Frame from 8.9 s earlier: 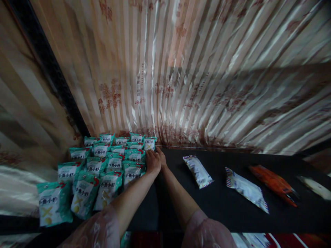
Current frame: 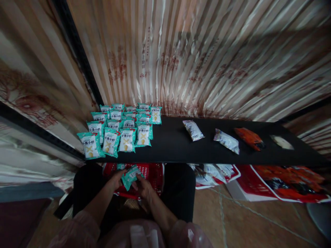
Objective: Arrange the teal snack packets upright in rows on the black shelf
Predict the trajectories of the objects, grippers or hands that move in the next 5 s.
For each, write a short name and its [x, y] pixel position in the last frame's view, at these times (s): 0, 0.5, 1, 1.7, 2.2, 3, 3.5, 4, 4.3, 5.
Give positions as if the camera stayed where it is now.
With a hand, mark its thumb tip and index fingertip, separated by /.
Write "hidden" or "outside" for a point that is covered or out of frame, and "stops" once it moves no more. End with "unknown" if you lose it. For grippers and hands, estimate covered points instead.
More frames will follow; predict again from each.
teal snack packet: [131, 177] [134, 177] [139, 178] [139, 179] [137, 179] [136, 184] [139, 184] [140, 181] [140, 181] [138, 184]
left hand: [129, 169]/[129, 173] [130, 167]/[131, 170] [134, 174]/[133, 174] [137, 179]/[134, 176] [136, 179]/[134, 175] [134, 182]/[134, 177] [133, 177]/[133, 175] [136, 173]/[133, 175] [138, 176]/[136, 177] [138, 178]/[136, 177]
right hand: [135, 174]/[136, 176] [138, 177]/[141, 176] [143, 176]/[145, 179] [144, 181]/[147, 181] [147, 180]/[148, 181] [144, 184]/[142, 183] [142, 184]/[143, 183] [143, 184]/[145, 183] stops

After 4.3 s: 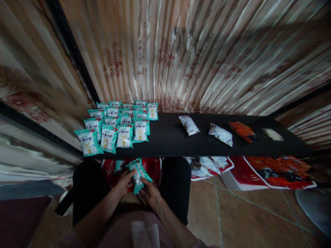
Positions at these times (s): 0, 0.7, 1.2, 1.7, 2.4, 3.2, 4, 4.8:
teal snack packet: [138, 175] [136, 178] [139, 178] [141, 179] [141, 177] [139, 177] [141, 175] [149, 168]
right hand: [140, 178]/[141, 177] [142, 176]/[142, 176] [143, 176]/[144, 176] [144, 176]/[147, 176] [144, 176]/[145, 175] [143, 180]/[141, 175] [148, 176]/[147, 174] [150, 177]/[152, 166]

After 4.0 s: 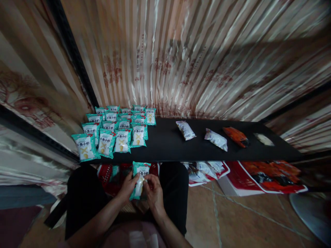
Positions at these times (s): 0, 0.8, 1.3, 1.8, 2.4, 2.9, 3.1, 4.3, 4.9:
teal snack packet: [139, 180] [146, 173] [149, 172] [151, 174] [154, 169] [156, 162] [158, 157] [162, 135] [161, 128]
left hand: [141, 173]/[140, 171] [144, 166]/[145, 165] [146, 161]/[147, 164] [148, 161]/[147, 163] [151, 158]/[151, 161] [155, 159]/[153, 158] [157, 154]/[154, 154] [159, 145]/[156, 138] [159, 142]/[156, 134]
right hand: [146, 182]/[144, 179] [148, 182]/[150, 171] [149, 180]/[152, 171] [159, 166]/[154, 164] [160, 160]/[157, 161] [163, 153]/[158, 155] [164, 151]/[159, 152] [164, 136]/[163, 137] [162, 131]/[161, 131]

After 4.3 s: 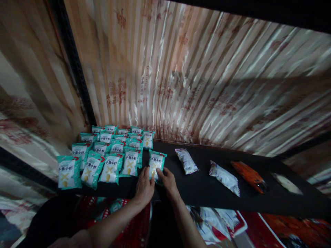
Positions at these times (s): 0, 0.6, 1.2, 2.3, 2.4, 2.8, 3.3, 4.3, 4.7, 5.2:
teal snack packet: [156, 165] [155, 156] [154, 150] [154, 146] [153, 146] [153, 147] [150, 147] stops
left hand: [151, 178]/[149, 168] [151, 174]/[150, 163] [152, 168]/[150, 159] [151, 167]/[148, 157] [151, 167]/[148, 158] [151, 168]/[148, 158] [153, 170]/[150, 158] [150, 171]/[149, 158] [149, 172]/[149, 158] [150, 174]/[149, 161]
right hand: [157, 168]/[157, 168] [157, 160]/[156, 160] [155, 153]/[155, 154] [156, 150]/[156, 147] [155, 150]/[156, 146] [155, 150]/[155, 148] [153, 151]/[154, 146] [150, 152]/[151, 147] [151, 152]/[153, 147] [152, 154]/[156, 150]

